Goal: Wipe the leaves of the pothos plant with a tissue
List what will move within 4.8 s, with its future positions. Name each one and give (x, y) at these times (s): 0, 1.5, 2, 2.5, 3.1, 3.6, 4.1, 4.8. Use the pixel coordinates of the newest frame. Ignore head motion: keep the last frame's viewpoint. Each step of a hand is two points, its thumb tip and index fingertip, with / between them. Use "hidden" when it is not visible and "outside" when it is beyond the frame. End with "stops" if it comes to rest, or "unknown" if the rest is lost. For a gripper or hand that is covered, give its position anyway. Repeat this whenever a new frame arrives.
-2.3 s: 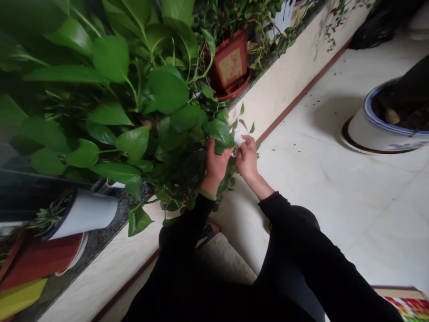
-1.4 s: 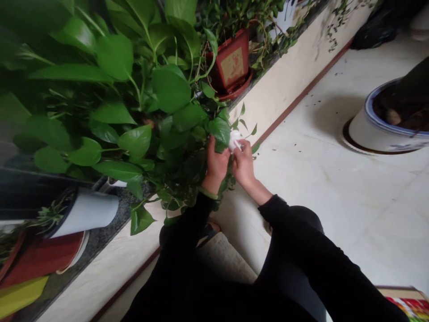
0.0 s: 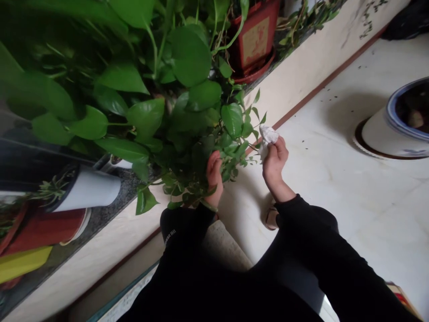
crumpled white tissue: (267, 139) (237, 150) (234, 145) (228, 156) (228, 154) (227, 152) (233, 148) (229, 163)
right hand: (269, 143)/(262, 136) (237, 145)/(238, 151) (232, 148)/(231, 151) (227, 168)/(220, 164) (227, 166)/(220, 160) (228, 163)/(222, 157) (232, 157)/(228, 153) (230, 160)/(227, 161)

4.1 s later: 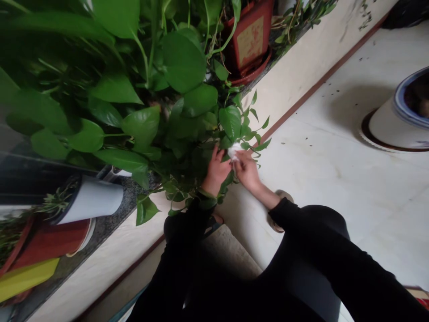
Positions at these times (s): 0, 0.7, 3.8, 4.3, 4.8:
crumpled white tissue: (234, 151) (231, 167) (215, 171) (217, 172) (238, 163)
left hand: (219, 145)/(228, 144) (215, 165)/(212, 160) (208, 148)/(216, 141) (206, 148)/(215, 141) (213, 158)/(215, 152)
right hand: (234, 160)/(229, 157) (232, 164)/(229, 164) (221, 172)/(212, 171) (221, 175)/(214, 173) (242, 160)/(240, 159)

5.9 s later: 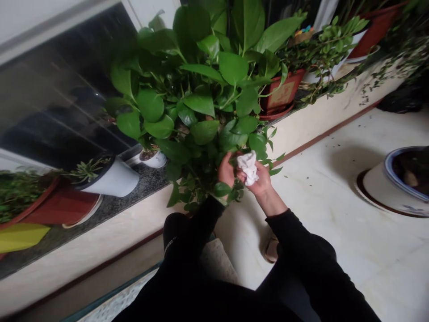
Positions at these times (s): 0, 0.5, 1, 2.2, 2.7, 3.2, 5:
crumpled white tissue: (247, 167) (254, 146) (249, 154) (253, 160) (257, 169) (223, 164) (226, 162)
left hand: (231, 151)/(237, 151) (225, 150)/(228, 152) (227, 153)/(228, 153) (225, 158)/(223, 155) (226, 158)/(224, 151) (222, 158)/(220, 153) (215, 157)/(221, 155)
right hand: (248, 158)/(240, 158) (255, 141)/(257, 140) (249, 151)/(254, 153) (253, 169)/(246, 159) (258, 178)/(250, 168) (231, 176)/(220, 167) (230, 172)/(224, 161)

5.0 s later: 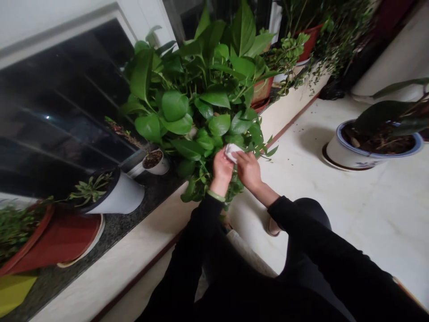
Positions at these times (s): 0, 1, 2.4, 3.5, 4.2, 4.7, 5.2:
crumpled white tissue: (233, 152) (250, 160) (254, 181) (275, 184) (264, 182) (265, 170) (262, 173)
left hand: (223, 149)/(229, 145) (226, 150)/(228, 147) (248, 162)/(247, 164) (150, 159)/(143, 167) (258, 189)/(258, 170) (251, 173)/(241, 163) (252, 173)/(240, 166)
right hand: (238, 160)/(229, 152) (254, 160)/(246, 160) (241, 176)/(243, 172) (270, 173)/(269, 175) (262, 172)/(266, 173) (266, 161)/(268, 164) unknown

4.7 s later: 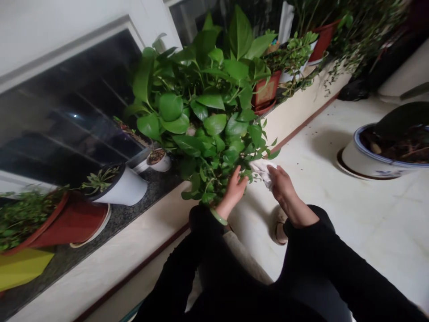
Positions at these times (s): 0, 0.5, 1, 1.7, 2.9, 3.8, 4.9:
crumpled white tissue: (263, 173) (262, 176) (261, 179) (259, 178) (240, 168) (243, 181) (250, 176)
left hand: (249, 175)/(241, 164) (251, 176)/(241, 167) (236, 168)/(235, 163) stops

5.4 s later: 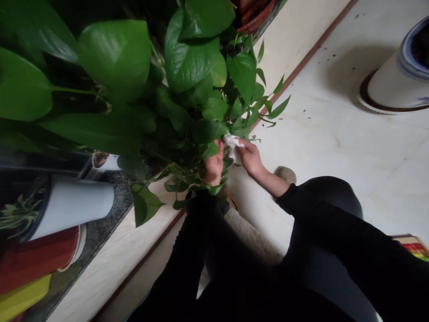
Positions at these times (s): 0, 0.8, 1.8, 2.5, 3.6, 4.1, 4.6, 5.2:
crumpled white tissue: (233, 146) (239, 143) (243, 144) (249, 140) (263, 141) (263, 142) (281, 144) (269, 157)
left hand: (212, 143)/(213, 140) (248, 175)/(248, 174) (103, 164)/(107, 158) (94, 198)/(111, 188) (230, 135)/(233, 128) unknown
right hand: (235, 144)/(229, 144) (236, 140)/(237, 138) (244, 144)/(243, 139) (251, 136)/(252, 134) (265, 139)/(267, 138) (265, 139)/(267, 138) (286, 142)/(287, 142) (271, 156)/(272, 151)

